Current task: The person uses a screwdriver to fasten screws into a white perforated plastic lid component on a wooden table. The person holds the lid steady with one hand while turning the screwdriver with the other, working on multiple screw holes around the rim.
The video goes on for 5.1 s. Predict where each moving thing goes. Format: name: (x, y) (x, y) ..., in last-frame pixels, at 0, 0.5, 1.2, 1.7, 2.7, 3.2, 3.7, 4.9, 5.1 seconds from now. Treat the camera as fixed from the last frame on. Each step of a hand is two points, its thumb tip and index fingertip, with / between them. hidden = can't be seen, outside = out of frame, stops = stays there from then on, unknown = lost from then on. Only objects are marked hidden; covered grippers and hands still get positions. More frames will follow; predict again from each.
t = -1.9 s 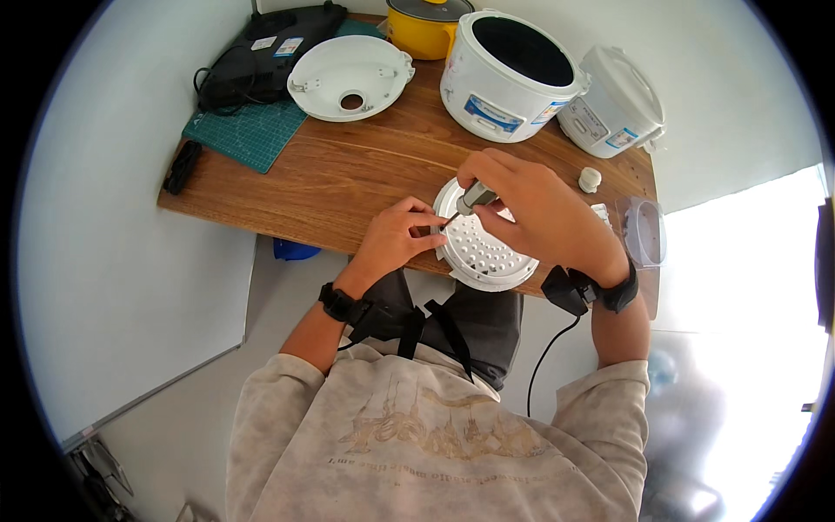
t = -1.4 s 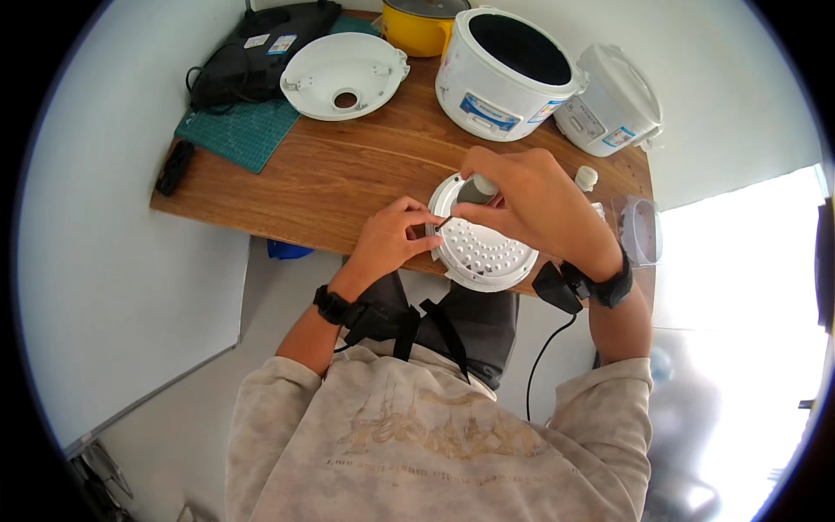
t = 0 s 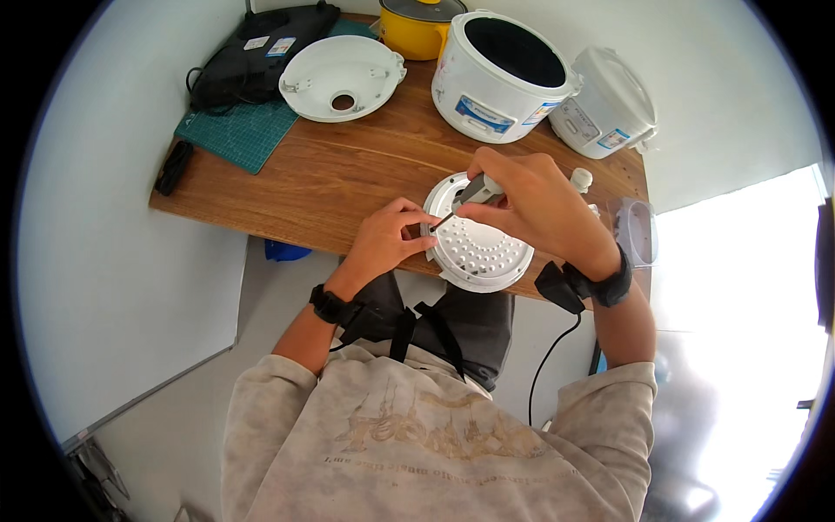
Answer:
grey-handled screwdriver: (468, 197) (475, 193) (476, 204) (465, 198) (572, 238) (591, 260) (576, 268) (565, 276) (563, 275)
left hand: (437, 243)/(436, 223) (436, 243)/(434, 223) (443, 253)/(435, 224) (443, 256)/(437, 217) (451, 247)/(452, 233) (457, 263)/(458, 260) (470, 237)/(466, 232) (457, 217)/(461, 216) (460, 220)/(462, 219)
right hand: (465, 212)/(480, 180) (454, 198)/(485, 179) (454, 205)/(491, 192) (452, 211)/(475, 180) (581, 231)/(599, 236) (602, 257)/(612, 264) (586, 269)/(596, 272) (572, 299)/(594, 279) (573, 297)/(593, 277)

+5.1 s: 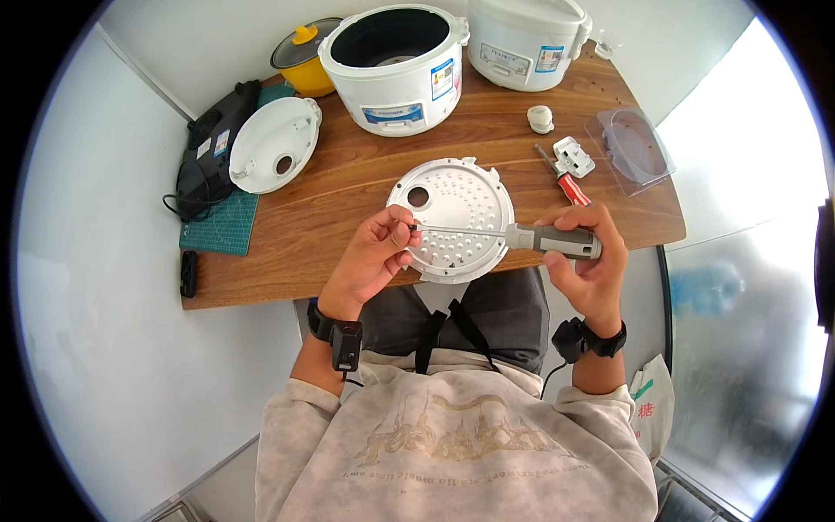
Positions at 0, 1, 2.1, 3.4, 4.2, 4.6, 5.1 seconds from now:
grey-handled screwdriver: (524, 238) (525, 233) (523, 231) (536, 164) (497, 120) (501, 126) (502, 128)
small black screw: (414, 227) (414, 222) (418, 222) (448, 185) (442, 154) stops
left hand: (402, 227)/(407, 223) (402, 222)/(410, 216) (413, 226)/(413, 217) (404, 183)/(406, 174) (433, 177)/(442, 163) stops
right hand: (548, 257)/(560, 226) (547, 256)/(561, 225) (545, 252)/(560, 220) (555, 165)/(582, 124) (507, 112)/(519, 88) (512, 118)/(525, 95) (515, 119)/(528, 97)

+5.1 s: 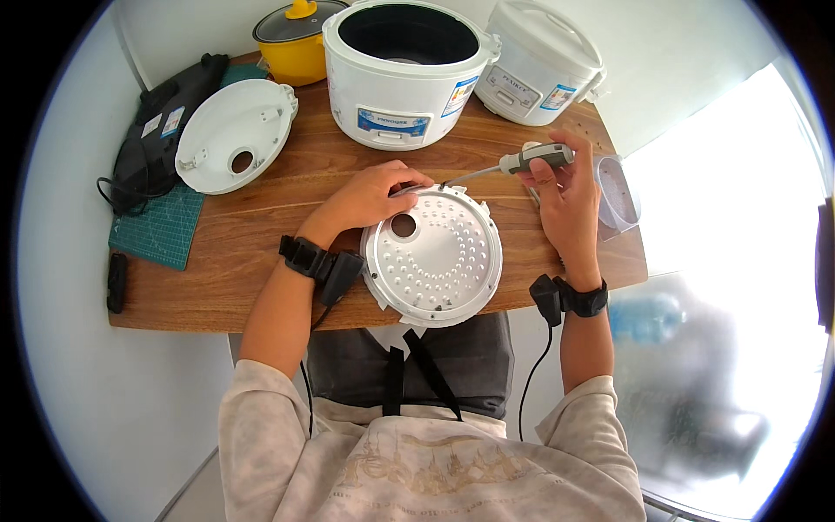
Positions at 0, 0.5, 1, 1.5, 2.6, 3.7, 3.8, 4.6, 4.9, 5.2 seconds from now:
grey-handled screwdriver: (515, 163) (517, 165) (517, 166) (511, 165) (496, 175) (509, 172) (509, 172) (508, 161) (500, 147) (495, 131)
small black screw: (444, 185) (443, 185) (444, 186) (444, 186) (437, 187) (426, 180) (426, 180) (427, 177) (427, 175) (426, 170)
left hand: (416, 200)/(428, 185) (416, 201)/(427, 186) (416, 201)/(430, 186) (415, 201)/(433, 188) (421, 200)/(431, 183) (428, 191)/(433, 179) (429, 191)/(432, 179) (429, 186)/(434, 174) stops
right hand: (534, 158)/(549, 137) (535, 161)/(549, 140) (536, 161)/(549, 142) (526, 164)/(540, 140) (513, 183)/(520, 151) (529, 178)/(550, 148) (529, 178)/(550, 148) (530, 163)/(555, 129) (521, 144)/(560, 102) (522, 119)/(549, 77)

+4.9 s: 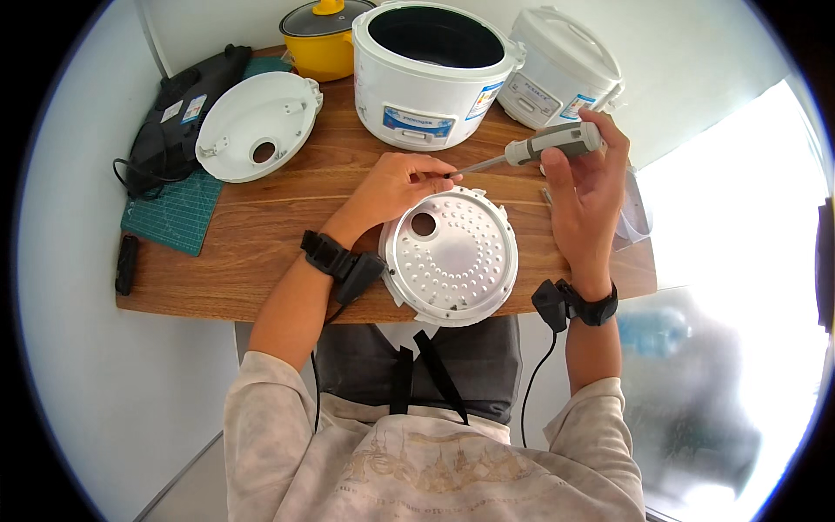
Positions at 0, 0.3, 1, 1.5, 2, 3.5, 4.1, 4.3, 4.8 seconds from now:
small black screw: (447, 176) (446, 171) (451, 179) (450, 179) (453, 179) (459, 188) stops
left hand: (450, 186)/(455, 174) (453, 183)/(456, 174) (456, 190)/(458, 179) (455, 191)/(459, 181) (456, 195)/(461, 176) (439, 201)/(452, 191) stops
right hand: (544, 150)/(582, 112) (547, 125)/(572, 87) (539, 135)/(565, 86) (543, 145)/(561, 91) (539, 138)/(571, 88) (540, 156)/(544, 102) (524, 142)/(540, 101) (525, 143)/(541, 102) (537, 160)/(538, 101)

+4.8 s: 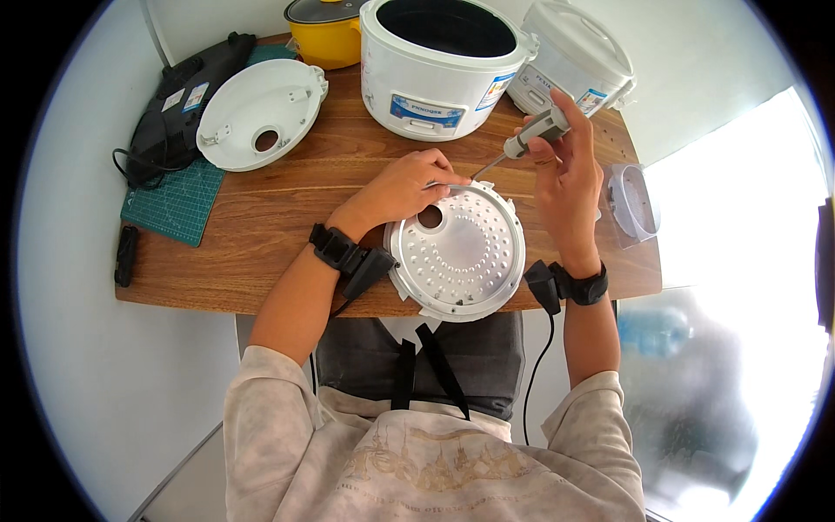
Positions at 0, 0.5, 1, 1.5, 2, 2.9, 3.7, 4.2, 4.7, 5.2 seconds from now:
left hand: (446, 193)/(464, 185) (447, 193)/(465, 186) (456, 186)/(463, 175) (466, 184)/(465, 179) (466, 184)/(467, 179) (464, 184)/(467, 175) stops
right hand: (548, 154)/(551, 94) (549, 149)/(551, 94) (545, 147)/(552, 94) (535, 155)/(541, 104) (534, 158)/(534, 111) (526, 131)/(523, 86) (509, 118)/(525, 91) (505, 115)/(520, 87) (524, 114)/(522, 89) (512, 104)/(531, 97)

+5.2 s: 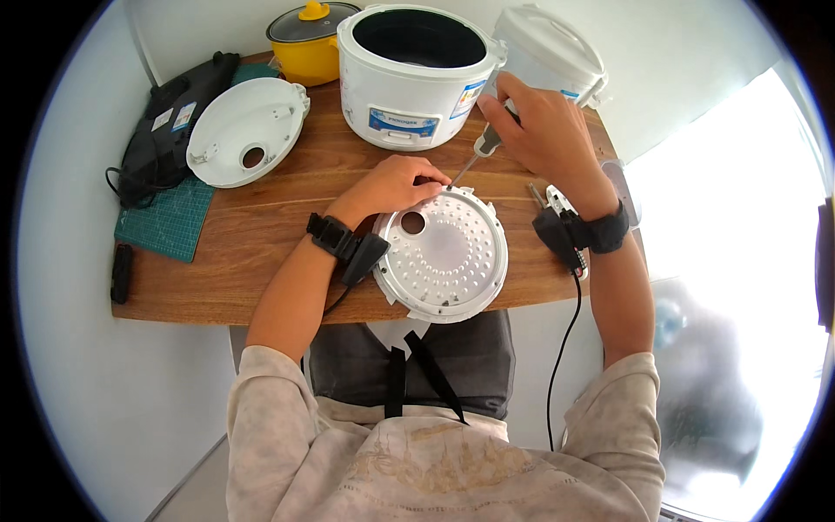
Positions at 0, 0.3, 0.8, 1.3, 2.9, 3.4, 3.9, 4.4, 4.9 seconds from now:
grey-handled screwdriver: (487, 144) (482, 144) (482, 145) (482, 139) (501, 153) (491, 145) (485, 137) stops
right hand: (484, 110)/(502, 102) (482, 127)/(491, 106) (482, 139)/(496, 118) (481, 118)/(490, 103) (511, 149)/(518, 136) (502, 145)/(501, 126) (497, 134)/(494, 111) (473, 114)/(487, 96) (485, 120)/(495, 106)

